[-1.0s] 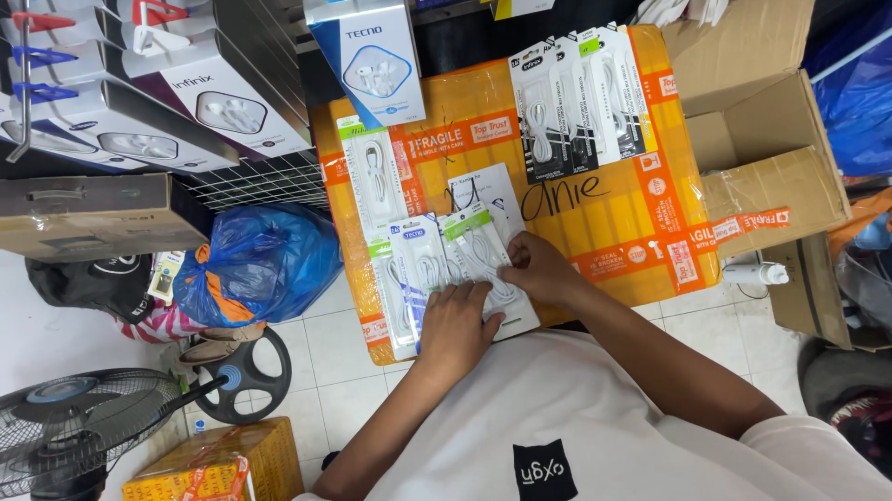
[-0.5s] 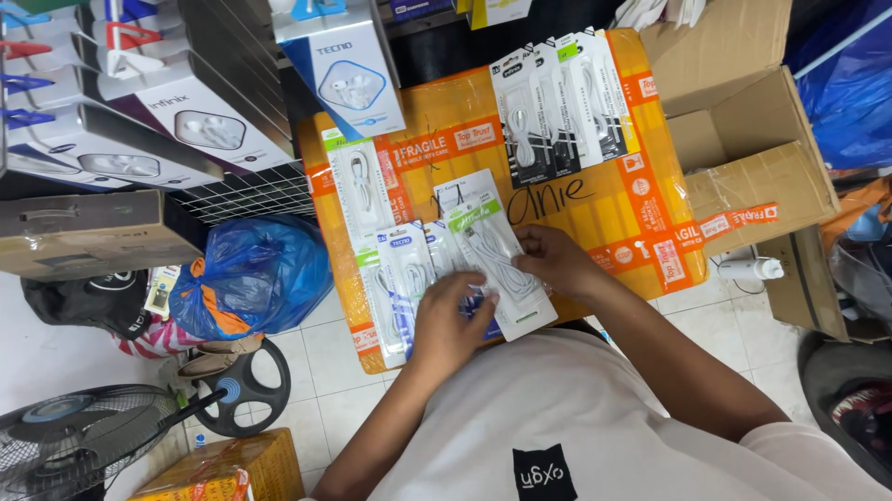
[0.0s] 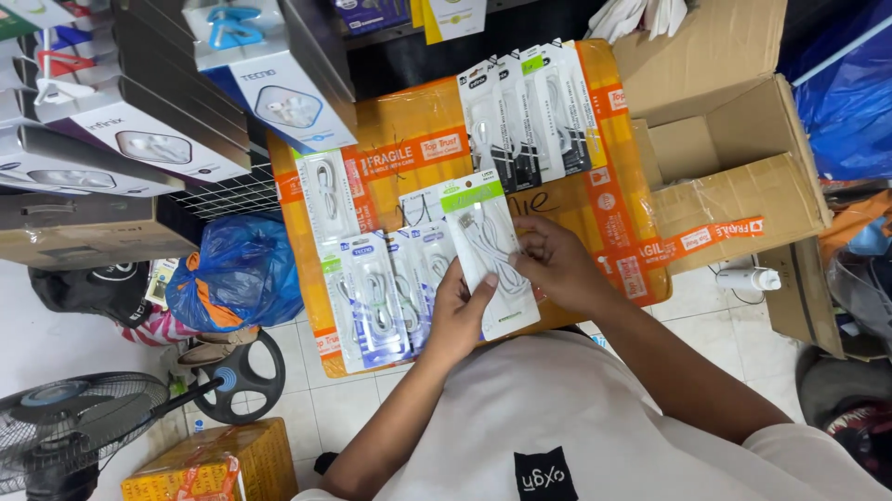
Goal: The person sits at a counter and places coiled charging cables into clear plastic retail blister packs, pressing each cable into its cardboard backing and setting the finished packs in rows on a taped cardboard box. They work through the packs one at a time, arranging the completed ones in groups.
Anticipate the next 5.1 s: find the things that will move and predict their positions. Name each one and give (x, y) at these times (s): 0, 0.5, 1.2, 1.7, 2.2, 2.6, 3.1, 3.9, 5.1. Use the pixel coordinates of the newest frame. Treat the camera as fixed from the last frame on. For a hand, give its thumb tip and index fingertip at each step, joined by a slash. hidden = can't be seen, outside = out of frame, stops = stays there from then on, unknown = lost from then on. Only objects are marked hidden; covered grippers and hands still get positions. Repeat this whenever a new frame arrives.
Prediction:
white cardboard backing card with green header: (489, 255) (503, 262) (423, 270) (429, 260) (440, 256) (438, 296) (451, 308) (456, 299) (441, 272)
clear blister with coiled white cable: (491, 252) (517, 256) (511, 217) (498, 195) (501, 189) (470, 208) (465, 210) (464, 241) (446, 277)
left hand: (494, 278)/(492, 255) (519, 279)/(506, 259) (437, 289)/(455, 252) (433, 292)/(414, 242) (451, 294)/(417, 243) (426, 277)/(453, 259) (411, 266)/(488, 288) (418, 259)/(484, 259) (405, 233)/(452, 220)
right hand: (513, 261)/(508, 229) (526, 266)/(525, 262) (538, 201)/(491, 196) (522, 196)/(498, 171) (515, 201)/(505, 165) (467, 217)/(483, 189) (474, 201)/(485, 125) (475, 210)/(472, 176) (458, 264)/(444, 234)

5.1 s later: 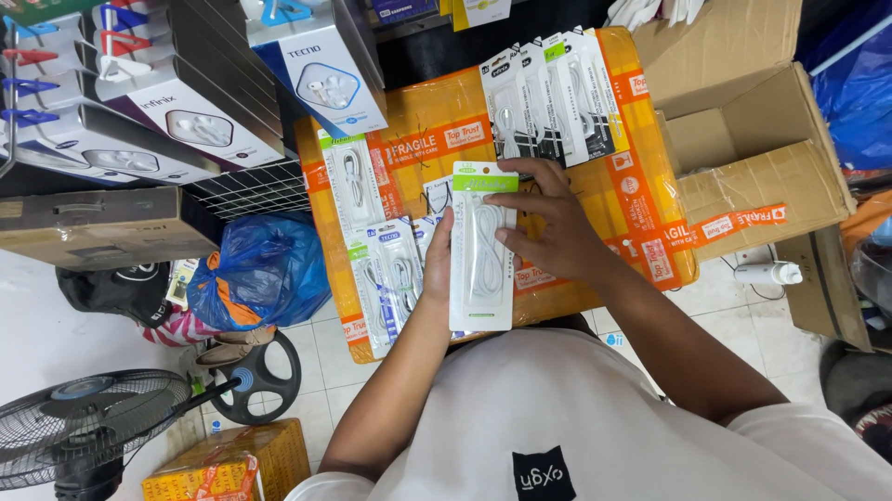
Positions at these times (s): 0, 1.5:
white cardboard backing card with green header: (482, 246) (498, 123)
clear blister with coiled white cable: (486, 250) (496, 123)
left hand: (445, 209)/(490, 197) (460, 267)/(450, 246)
right hand: (501, 236)/(488, 206) (491, 173)/(484, 135)

